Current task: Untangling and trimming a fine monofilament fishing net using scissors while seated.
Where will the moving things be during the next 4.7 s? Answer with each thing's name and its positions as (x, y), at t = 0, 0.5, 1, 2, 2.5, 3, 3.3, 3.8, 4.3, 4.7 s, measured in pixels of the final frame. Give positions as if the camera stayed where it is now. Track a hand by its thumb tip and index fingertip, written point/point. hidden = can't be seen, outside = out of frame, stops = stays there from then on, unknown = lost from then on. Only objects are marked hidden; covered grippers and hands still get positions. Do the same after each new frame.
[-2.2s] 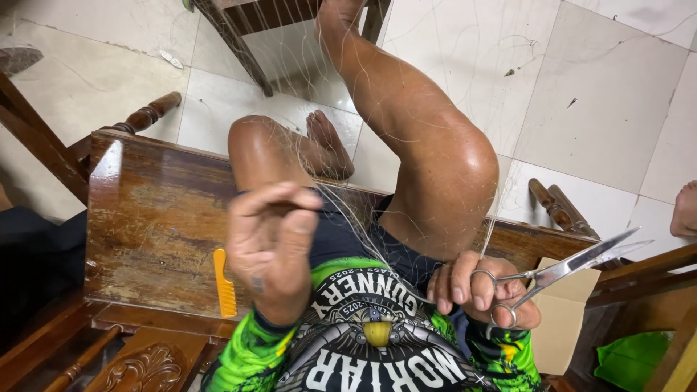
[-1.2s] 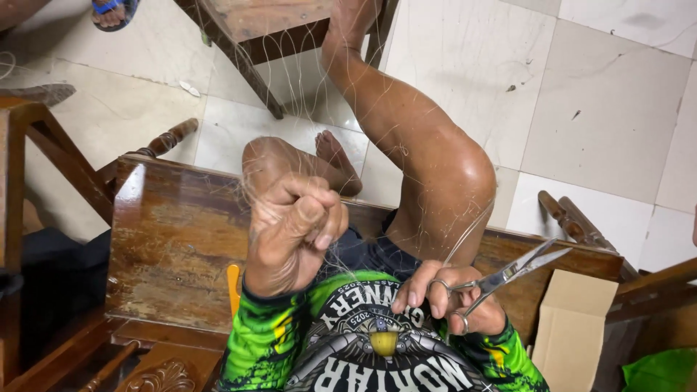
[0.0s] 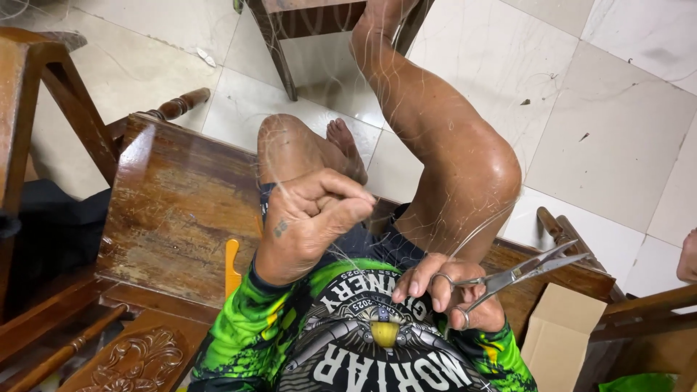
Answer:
steel scissors: (503, 280) (494, 260) (491, 258) (495, 267) (493, 297) (497, 291) (486, 290) (497, 281) (499, 282) (521, 292)
clear monofilament fishing net: (376, 169) (358, 169) (359, 166) (361, 165) (358, 164) (353, 165) (355, 163) (353, 162) (359, 152) (365, 152)
left hand: (366, 207)/(370, 200) (286, 216)/(285, 214) (299, 216)/(301, 181) (324, 192)/(327, 191) (313, 203)/(324, 201) (311, 192)/(332, 185) (294, 194)/(313, 189) (272, 206)/(289, 205) (298, 196)/(317, 192) (291, 196)/(308, 196)
right hand: (454, 317)/(440, 309) (450, 302)/(437, 294) (447, 299)/(434, 292) (445, 297)/(435, 292) (445, 312)/(441, 305) (447, 316)/(443, 312) (441, 316)/(432, 301) (445, 305)/(439, 300) (450, 302)/(446, 296) (465, 308)/(461, 305)

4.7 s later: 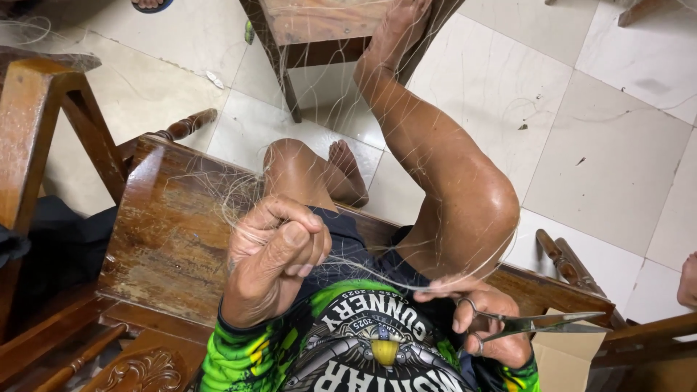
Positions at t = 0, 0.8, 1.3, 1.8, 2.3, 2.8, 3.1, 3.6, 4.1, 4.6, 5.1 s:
steel scissors: (523, 324) (517, 330) (530, 338) (532, 331) (528, 333) (523, 326) (513, 328) (514, 323) (501, 333) (499, 345) (490, 349)
clear monofilament fishing net: (370, 185) (372, 189) (363, 201) (359, 201) (354, 195) (358, 192) (376, 188) (386, 182) (400, 186) (411, 186) (431, 183)
left hand: (300, 231)/(316, 230) (307, 224)/(322, 223) (306, 226)/(334, 204) (289, 230)/(313, 210) (292, 241)/(311, 231) (280, 212)/(263, 171) (330, 199)/(326, 180) (334, 198)/(338, 203) (347, 186)/(331, 187) (306, 225)/(323, 214) (400, 186)/(416, 156)
right hand: (468, 339)/(463, 335) (461, 345)/(457, 341) (467, 350)/(460, 341) (466, 346)/(460, 339) (466, 346)/(461, 341) (466, 342)/(458, 336) (462, 344)/(456, 339) (464, 342)/(465, 302) (455, 349)/(445, 340) (449, 356)/(444, 349) (446, 362)/(439, 355)

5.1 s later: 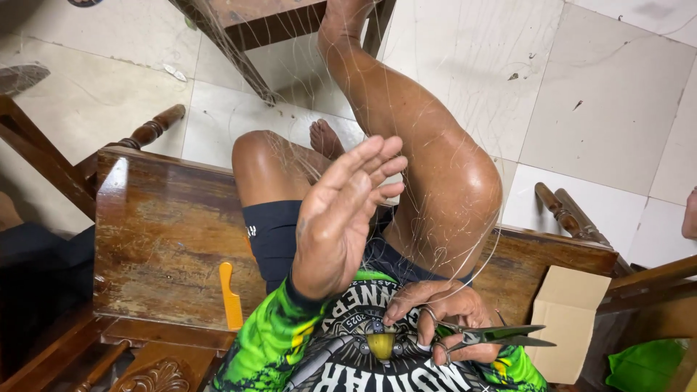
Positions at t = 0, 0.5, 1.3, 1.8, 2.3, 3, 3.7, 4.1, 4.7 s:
steel scissors: (479, 335) (480, 338) (487, 330) (483, 336) (486, 333) (488, 323) (481, 336) (485, 333) (488, 320)
clear monofilament fishing net: (397, 169) (398, 170) (390, 171) (395, 170) (397, 170) (393, 172) (399, 174) (401, 179) (383, 170)
left hand: (361, 180)/(378, 141) (372, 149)/(395, 143) (325, 172)/(336, 167) (353, 184)/(362, 155) (378, 146)/(391, 136) (339, 173)/(342, 176) (372, 189)/(379, 145) (279, 150)/(291, 76) (327, 175)/(323, 157)
right hand: (434, 354)/(428, 346) (435, 354)/(428, 344) (439, 346)/(433, 341) (439, 350)/(432, 343) (441, 350)/(433, 342) (441, 343)/(436, 334) (437, 347)/(432, 340) (442, 342)/(434, 339) (441, 342)/(439, 332)

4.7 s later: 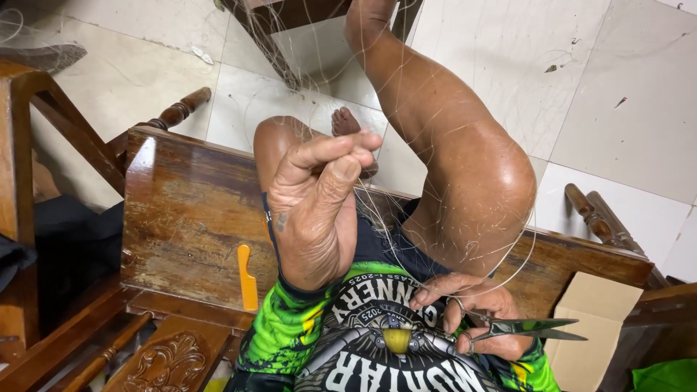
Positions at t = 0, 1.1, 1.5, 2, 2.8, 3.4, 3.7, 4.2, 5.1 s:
steel scissors: (507, 327) (518, 319) (587, 324) (598, 305) outside outside (681, 137) outside outside
clear monofilament fishing net: (408, 163) (392, 154) (362, 141) (379, 137) (410, 119) (391, 130) (380, 131) (396, 129) (408, 139)
left hand: (350, 166)/(347, 148) (352, 186)/(349, 181) (338, 203)/(341, 193) (357, 224)/(356, 220) (423, 200)/(418, 195) (372, 220)/(369, 218) (359, 243)/(349, 238) (401, 197)/(394, 198) (337, 188)/(362, 166)
right hand: (456, 344)/(455, 333) (471, 334)/(468, 325) (522, 321)/(517, 313) (505, 312)/(496, 301) (614, 272)/(578, 257) (583, 233)/(548, 227) (574, 214)/(540, 212) (626, 241)/(589, 236) (663, 248)/(621, 244)

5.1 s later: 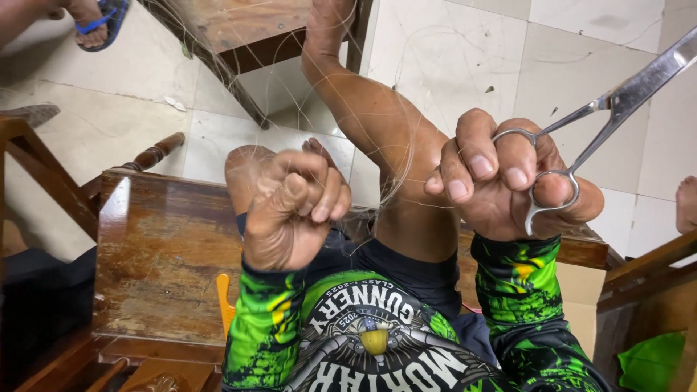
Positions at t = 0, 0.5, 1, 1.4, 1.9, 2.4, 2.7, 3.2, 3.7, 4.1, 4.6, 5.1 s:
steel scissors: (615, 103) (585, 102) (521, 80) (475, 76) (476, 70) (513, 76) (547, 82) (594, 99) (621, 79) (616, 74) (603, 78) (595, 77)
clear monofilament fishing net: (348, 131) (316, 158) (290, 161) (266, 171) (260, 186) (299, 147) (329, 119) (334, 106) (341, 98) (341, 92) (341, 84) (349, 114)
left hand: (298, 180)/(318, 161) (269, 243)/(275, 244) (235, 234)/(244, 235) (199, 248)/(211, 252) (208, 243)/(217, 241) (257, 203)/(264, 198) (286, 188)/(291, 169) (341, 187)/(337, 160) (393, 143)/(383, 113) (366, 134)/(347, 118) (392, 107)/(367, 103) (358, 186)/(343, 197)
right hand: (548, 188)/(518, 189) (526, 190)/(497, 192) (475, 171)/(447, 175) (441, 163)/(413, 169) (450, 156)/(417, 164) (477, 159)/(448, 164) (502, 165)/(474, 166) (554, 187)/(512, 191) (573, 173)/(532, 184) (574, 164)/(533, 176) (563, 172)/(524, 183) (547, 168)/(519, 176)

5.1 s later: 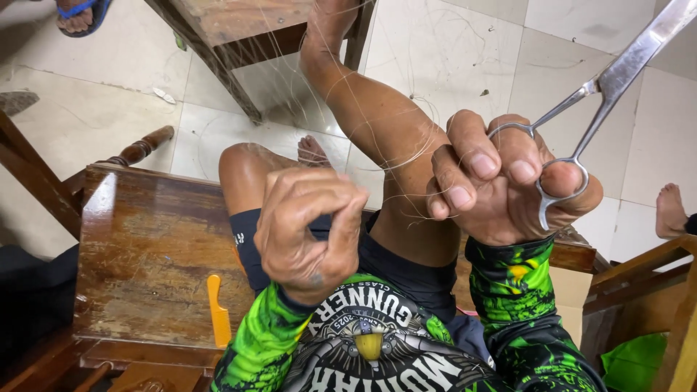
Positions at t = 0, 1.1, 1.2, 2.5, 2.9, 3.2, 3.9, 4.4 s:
steel scissors: (608, 87) (554, 94) (545, 97) (531, 90) (535, 100) (519, 109) (511, 102) (514, 94)
clear monofilament fishing net: (354, 114) (344, 126) (345, 128) (333, 138) (329, 129) (318, 115) (321, 134) (317, 142)
left hand: (360, 189)/(345, 200) (338, 195)/(357, 191) (345, 200)/(355, 199) (317, 208)/(297, 214) (303, 220)/(288, 216) (373, 228)/(297, 211) (369, 244)/(311, 243) (349, 251)/(306, 250)
right hand: (554, 176)/(526, 184) (515, 175)/(487, 182) (509, 176)/(482, 183) (488, 177)/(456, 180) (488, 191)/(459, 195) (474, 194)/(448, 199) (470, 185)/(442, 192) (476, 185)/(447, 189)

